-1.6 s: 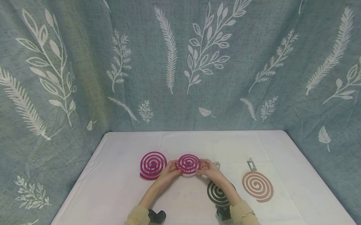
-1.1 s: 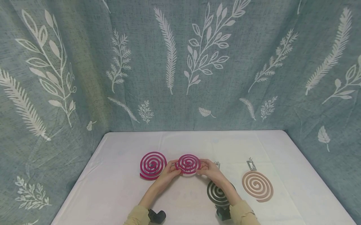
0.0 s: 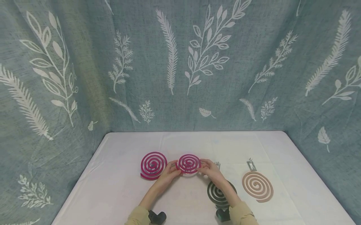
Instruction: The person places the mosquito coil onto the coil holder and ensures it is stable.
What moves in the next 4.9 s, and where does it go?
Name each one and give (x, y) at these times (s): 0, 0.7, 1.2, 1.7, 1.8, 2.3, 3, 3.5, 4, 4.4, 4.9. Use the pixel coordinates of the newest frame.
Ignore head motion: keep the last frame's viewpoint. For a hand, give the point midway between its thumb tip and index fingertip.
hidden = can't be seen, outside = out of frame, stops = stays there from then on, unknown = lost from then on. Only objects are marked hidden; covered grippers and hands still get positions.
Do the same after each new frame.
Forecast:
left hand: (172, 164) (172, 166) (172, 172) (174, 173) (175, 174) (189, 182) (203, 187) stops
right hand: (191, 162) (192, 161) (193, 161) (195, 162) (197, 164) (210, 174) (225, 184) (225, 188) stops

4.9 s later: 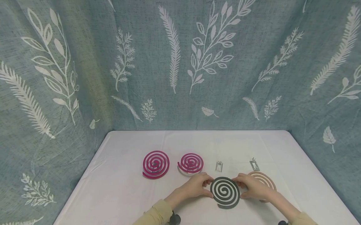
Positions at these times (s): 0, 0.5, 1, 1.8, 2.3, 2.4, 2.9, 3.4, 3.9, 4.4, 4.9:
dark green mosquito coil: (225, 192) (224, 190) (223, 190) (225, 183) (224, 173) (224, 172) (224, 164) (225, 156) (225, 150) stops
left hand: (206, 186) (206, 183) (205, 182) (206, 174) (204, 164) (204, 163) (203, 156) (201, 150) (202, 146) (205, 149) (206, 150)
right hand: (225, 188) (225, 187) (224, 186) (227, 182) (227, 172) (228, 170) (230, 163) (231, 157) (231, 153) stops

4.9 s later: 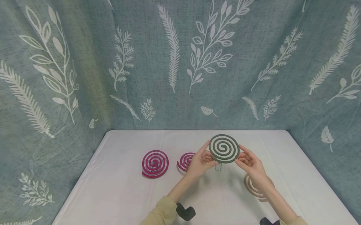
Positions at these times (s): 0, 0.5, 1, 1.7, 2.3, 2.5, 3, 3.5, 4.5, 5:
dark green mosquito coil: (224, 148) (223, 152) (222, 154) (223, 157) (222, 160) stops
left hand: (205, 149) (205, 152) (204, 155) (205, 158) (204, 161) stops
right hand: (228, 152) (226, 155) (225, 157) (225, 161) (224, 163) stops

